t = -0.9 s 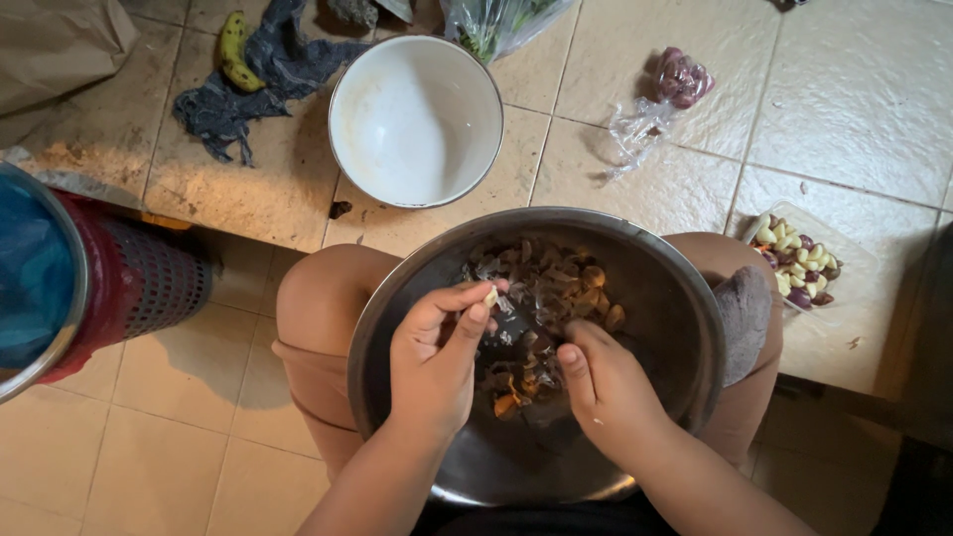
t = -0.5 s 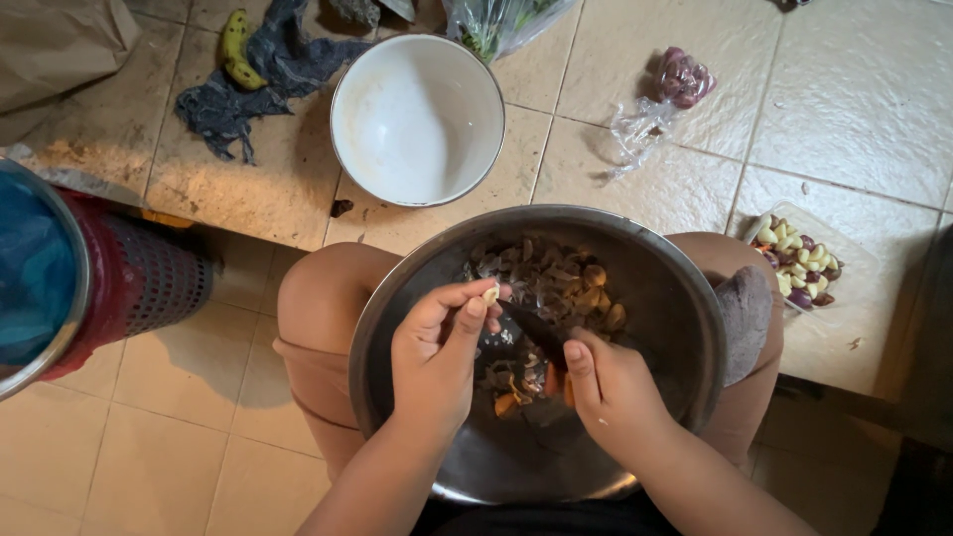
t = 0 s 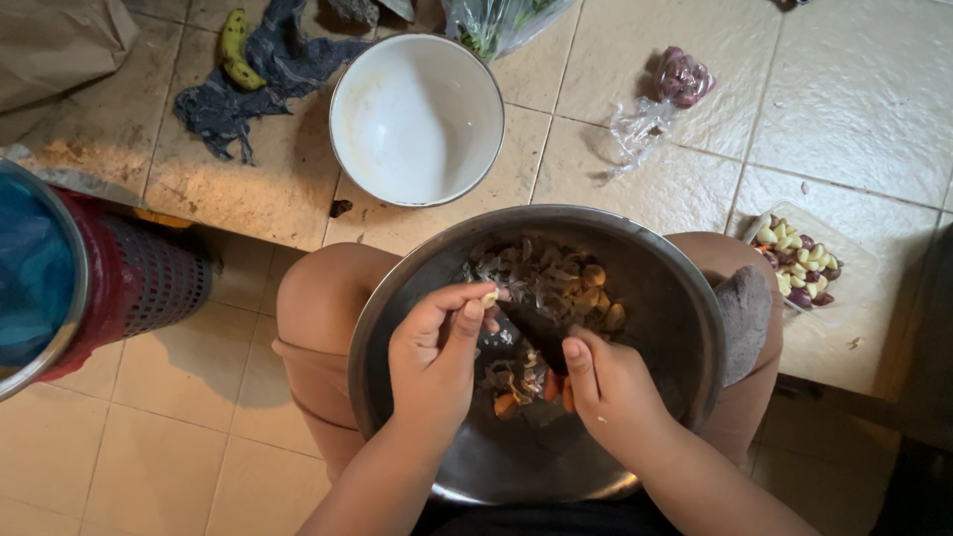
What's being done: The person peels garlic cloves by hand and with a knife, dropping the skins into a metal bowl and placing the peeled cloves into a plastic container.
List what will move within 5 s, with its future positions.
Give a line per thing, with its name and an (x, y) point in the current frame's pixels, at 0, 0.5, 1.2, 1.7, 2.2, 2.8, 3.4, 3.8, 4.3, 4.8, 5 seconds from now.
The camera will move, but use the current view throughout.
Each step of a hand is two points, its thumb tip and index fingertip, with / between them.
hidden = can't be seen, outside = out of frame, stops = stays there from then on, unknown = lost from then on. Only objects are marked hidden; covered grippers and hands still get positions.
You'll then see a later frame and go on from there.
garlic clove: (488, 299) (492, 300) (536, 330) (539, 347) (549, 334) (553, 338) (550, 327) (549, 330) (553, 341) stops
dark-bladed kitchen knife: (541, 337) (540, 336) (608, 337) (592, 344) (601, 330) (591, 335) (604, 338) (593, 351) (604, 336) (622, 346) (615, 343)
left hand: (477, 306)/(490, 289) (484, 309)/(495, 294) (518, 322)/(537, 319) (542, 334)/(552, 345) (539, 331)/(560, 327) (547, 341)/(556, 340) (544, 334)/(554, 328) (540, 333)/(549, 331) (546, 342)/(546, 348) stops
right hand: (565, 338)/(562, 374) (565, 338)/(562, 377) (571, 350)/(570, 324) (550, 363)/(564, 338) (568, 343)/(573, 315) (560, 358)/(567, 332) (562, 345)/(565, 322) (559, 351)/(565, 328) (568, 345)/(567, 329) (578, 358)/(568, 342) (571, 357)/(565, 343)

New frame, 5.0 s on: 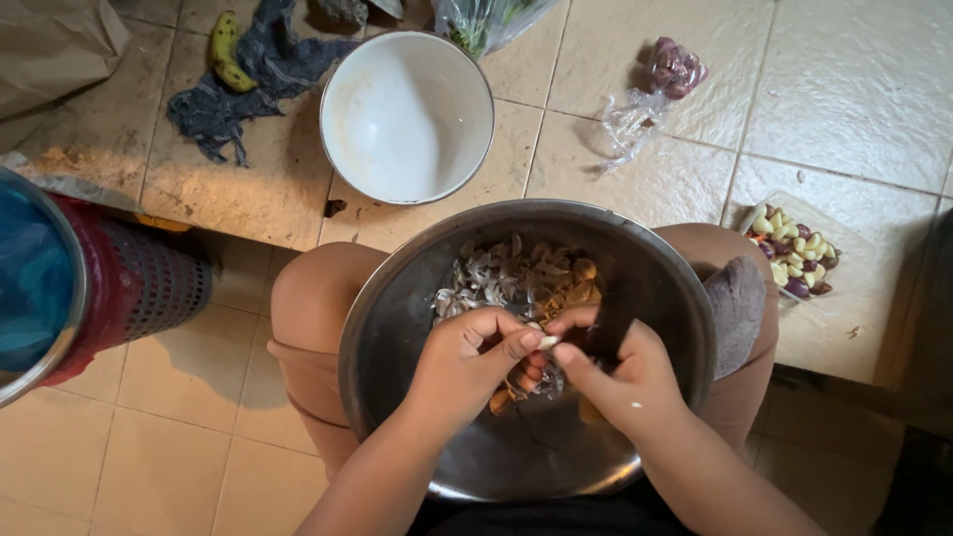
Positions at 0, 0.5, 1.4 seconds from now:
left hand: (532, 334)/(537, 347) (530, 329)/(531, 345) (535, 340)/(535, 324)
right hand: (564, 352)/(557, 338) (559, 352)/(553, 334) (570, 330)/(571, 327)

